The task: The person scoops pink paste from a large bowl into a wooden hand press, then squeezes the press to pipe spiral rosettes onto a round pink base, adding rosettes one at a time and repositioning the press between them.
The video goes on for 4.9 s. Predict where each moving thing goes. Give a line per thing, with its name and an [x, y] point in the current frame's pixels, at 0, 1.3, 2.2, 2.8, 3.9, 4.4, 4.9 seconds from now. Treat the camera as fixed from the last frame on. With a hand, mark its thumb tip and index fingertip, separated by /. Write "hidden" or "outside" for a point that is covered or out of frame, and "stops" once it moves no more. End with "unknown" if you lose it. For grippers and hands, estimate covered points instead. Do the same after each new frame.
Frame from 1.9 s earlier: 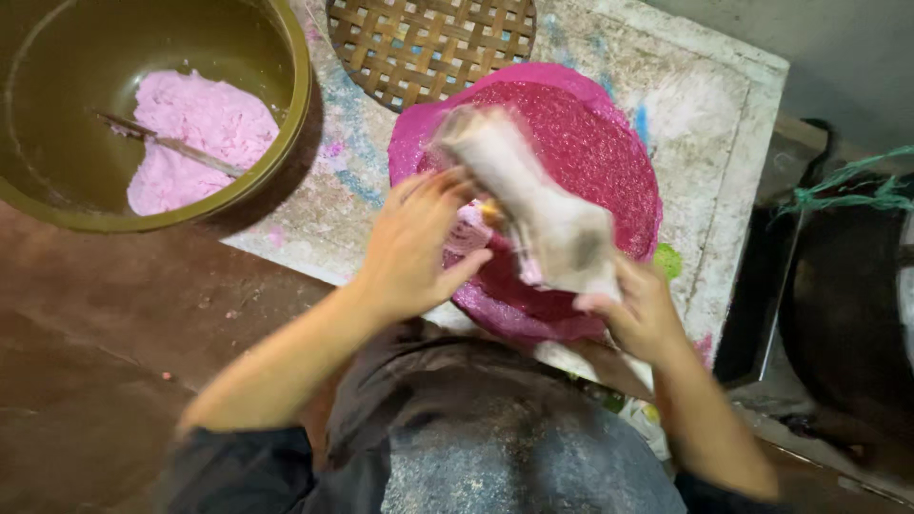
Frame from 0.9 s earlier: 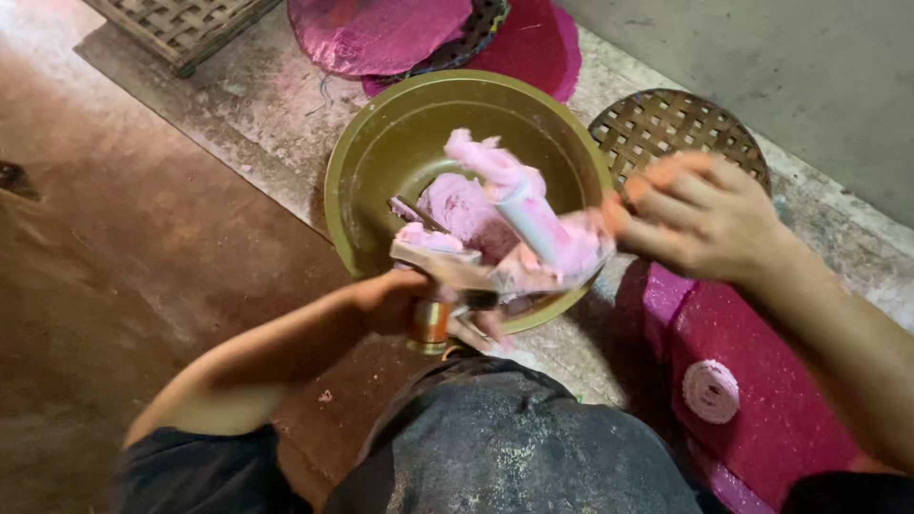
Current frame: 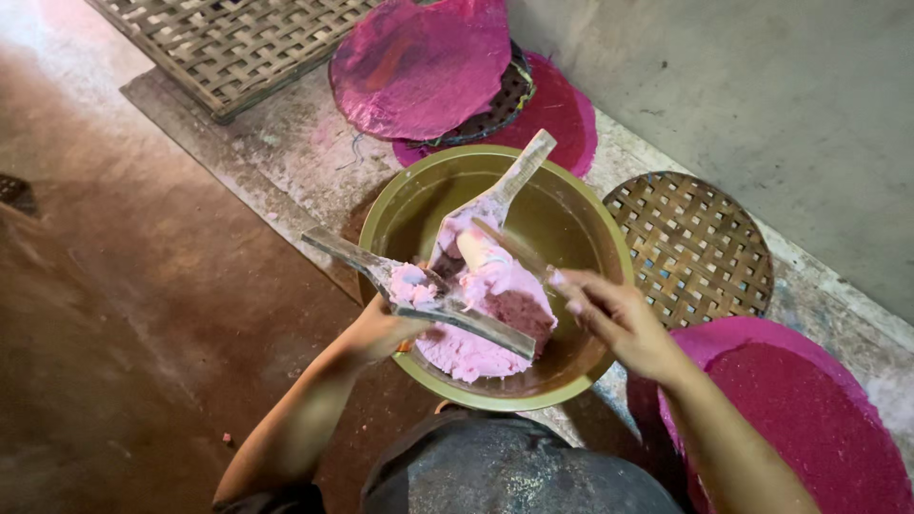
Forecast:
wooden hand press: [436, 286] [409, 279] [492, 287] [473, 286] [455, 266] [464, 276] [454, 273]
narrow paste spatula: [511, 250] hidden [543, 298] hidden [516, 276] [526, 282] [523, 266]
left hand: [432, 320]/[436, 284] [436, 286]/[399, 233] [502, 305]/[500, 253] [486, 306]/[491, 263] [474, 264]/[472, 237] [476, 282]/[480, 241] [459, 270]/[452, 223]
right hand: [576, 304]/[561, 277] [505, 310]/[506, 300] [576, 307]/[563, 288] [526, 322]/[522, 306] [583, 292]/[571, 273] [599, 304]/[593, 293] [624, 287]/[599, 266]

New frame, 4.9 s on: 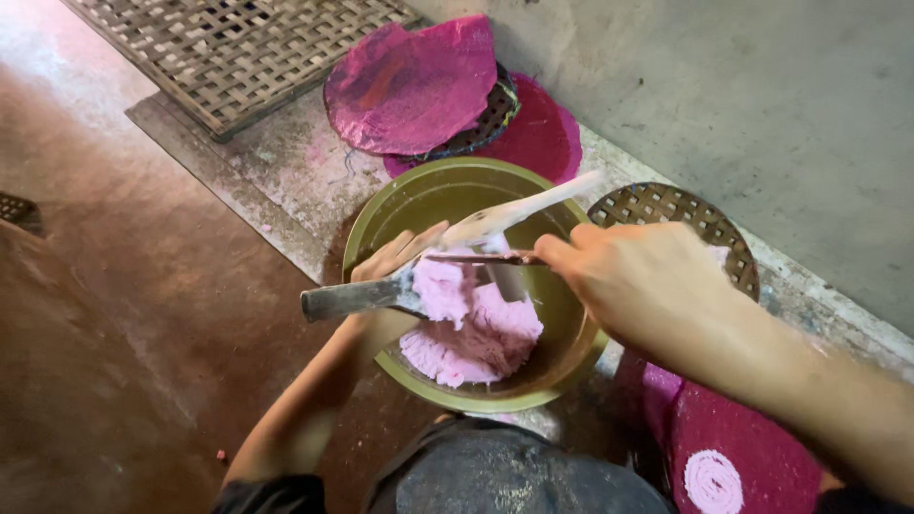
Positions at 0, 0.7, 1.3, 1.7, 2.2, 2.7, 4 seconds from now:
wooden hand press: [436, 274] [415, 243] [411, 209] [418, 208] [590, 414] outside outside
narrow paste spatula: [493, 258] [437, 232] [446, 297] [450, 324] stops
left hand: [440, 272]/[434, 226] [427, 241]/[415, 217] [423, 214]/[370, 151] [423, 256]/[425, 243] [574, 427]/[578, 390] outside/[800, 474] [782, 396]/[803, 382]
right hand: [590, 278]/[567, 259] [489, 287]/[474, 244] [482, 297]/[471, 268] [478, 290]/[479, 252] [669, 493]/[702, 452] outside outside

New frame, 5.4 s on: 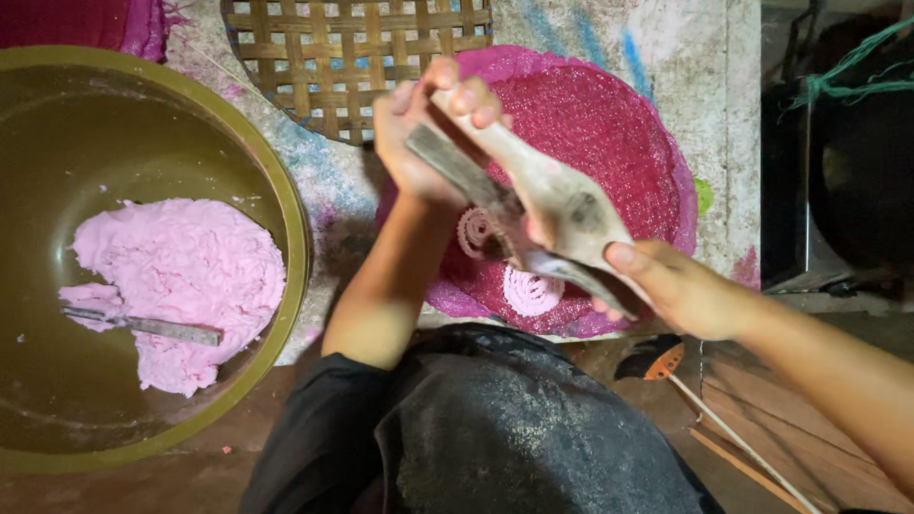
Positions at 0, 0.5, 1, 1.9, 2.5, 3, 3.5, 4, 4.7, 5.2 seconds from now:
wooden hand press: [550, 221] [534, 220] [535, 173] [511, 157] [507, 160] [604, 203] [643, 254] [594, 234] [266, 263] [284, 256]
left hand: [402, 84]/[440, 87] [385, 73]/[427, 82] [377, 14]/[428, 27] [321, 28]/outside [427, 210]/[418, 203] [476, 276]/[480, 269] [439, 230]/[456, 212] [314, 244]/[246, 180] [298, 235]/[281, 203] [313, 237]/[302, 215]
right hand: [616, 249]/[600, 306] [600, 253]/[588, 311] [599, 209]/[583, 252] [587, 195]/[561, 234] [584, 206]/[538, 232] [678, 269]/[583, 245] [696, 331]/[604, 284] [656, 302]/[558, 266] [483, 278]/[493, 266] [493, 254]/[501, 243]

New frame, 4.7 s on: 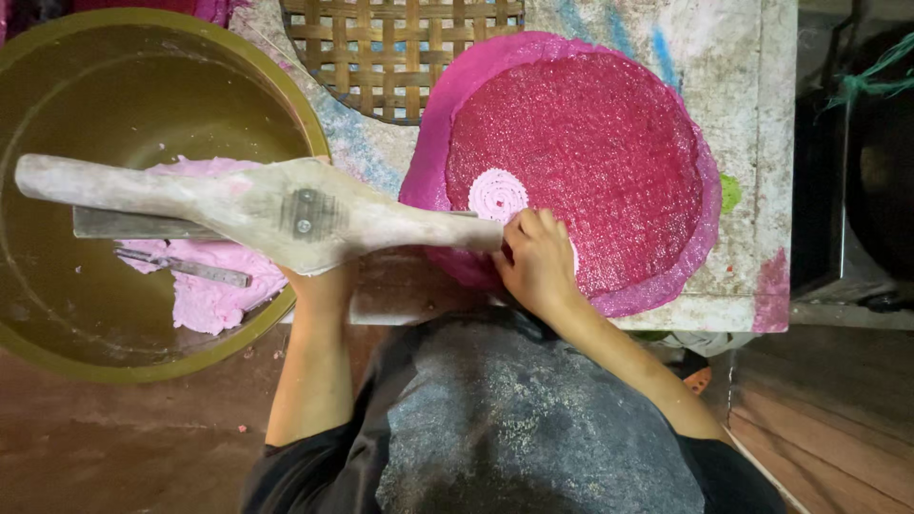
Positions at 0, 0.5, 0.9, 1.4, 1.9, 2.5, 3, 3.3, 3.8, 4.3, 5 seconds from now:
wooden hand press: [293, 217] [309, 214] [460, 164] [723, 211] [583, 188] [522, 155] [541, 149] [526, 126] [521, 119] [536, 105] [582, 121]
left hand: [323, 192]/[311, 165] [337, 196]/[330, 178] [472, 189]/[457, 161] [514, 106]/[517, 84] [472, 147]/[431, 84] [384, 25]/[429, 56] [376, 10]/[429, 44] outside/[413, 10] outside/[401, 3] outside outside
right hand: [497, 257]/[507, 245] [508, 234]/[516, 223] [628, 239]/[550, 197] [699, 297]/[676, 245] [656, 238]/[590, 263] [579, 183]/[580, 231] [602, 175]/[604, 233] [587, 162]/[586, 211] [579, 149]/[580, 202] [591, 133]/[592, 184] [638, 154]/[636, 205]

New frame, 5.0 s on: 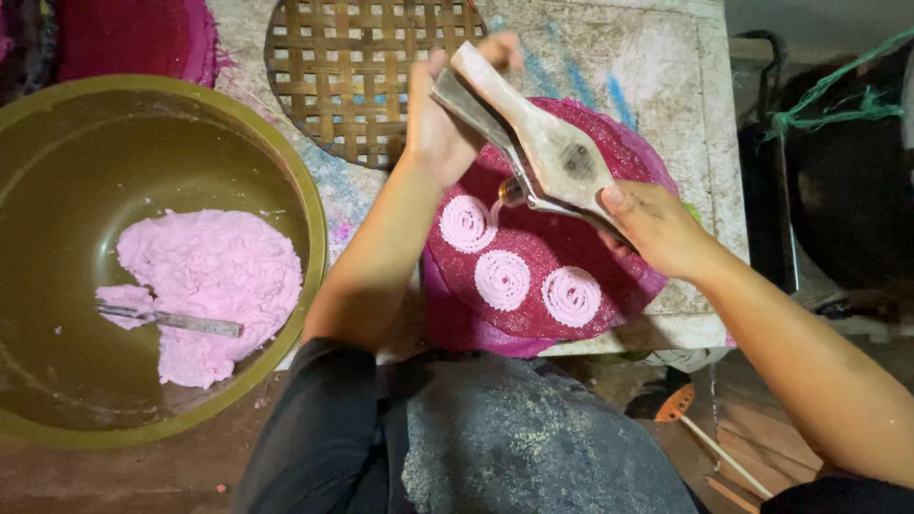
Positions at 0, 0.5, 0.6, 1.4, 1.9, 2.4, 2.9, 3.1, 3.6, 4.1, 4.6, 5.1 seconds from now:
wooden hand press: [554, 164] [558, 143] [565, 140] [661, 214] [727, 268] [731, 273] [764, 309] [757, 313] [715, 292] [235, 380] [166, 387] [144, 262]
left hand: [454, 44]/[506, 57] [506, 170]/[511, 131] [488, 168]/[487, 137] [440, 184]/[448, 171] [273, 177]/[295, 139] [461, 198]/[472, 180] [455, 195]/[461, 184] [461, 195]/[463, 185] [242, 173]/[236, 150] [279, 371]/[279, 300] [145, 392]/[162, 355] [206, 301]/[224, 287]
right hand: [606, 191]/[609, 236] [598, 172]/[585, 199] [602, 170]/[587, 202] [700, 269]/[635, 256] [752, 317]/[689, 286] [756, 324]/[681, 306] [790, 361]/[711, 335] [784, 360]/[707, 335] [734, 348]/[661, 321] [318, 411]/[318, 336] [278, 426]/[316, 362] [187, 229]/[95, 171]

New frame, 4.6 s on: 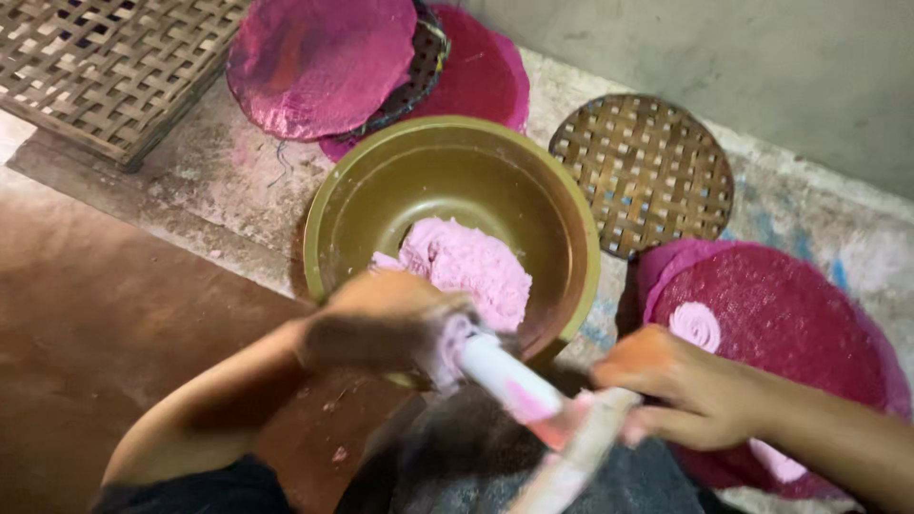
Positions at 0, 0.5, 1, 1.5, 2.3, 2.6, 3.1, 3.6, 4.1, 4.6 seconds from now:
wooden hand press: [478, 364] [468, 262] [388, 242] [356, 279] [354, 286] [351, 285] [352, 279] [395, 278] [407, 268] [382, 239]
narrow paste spatula: [443, 311] [443, 311] [443, 311] [443, 311] [443, 311] [431, 282] [481, 330] [551, 302] [470, 271] [465, 240]
left hand: [437, 359]/[454, 336] [456, 307]/[467, 302] [412, 269]/[402, 247] [388, 277]/[350, 246] [386, 285]/[362, 263] [390, 280]/[363, 263] [385, 277]/[360, 256] [415, 283]/[380, 239] [434, 280]/[425, 254] [410, 254]/[398, 223]
right hand: [616, 440]/[624, 402] [565, 257]/[554, 199] [481, 236]/[476, 222] [464, 263]/[452, 257] [400, 274]/[394, 259] [430, 301]/[424, 286] [502, 346]/[460, 329] [568, 299]/[544, 297] [531, 288]/[509, 271] [565, 259]/[542, 242]

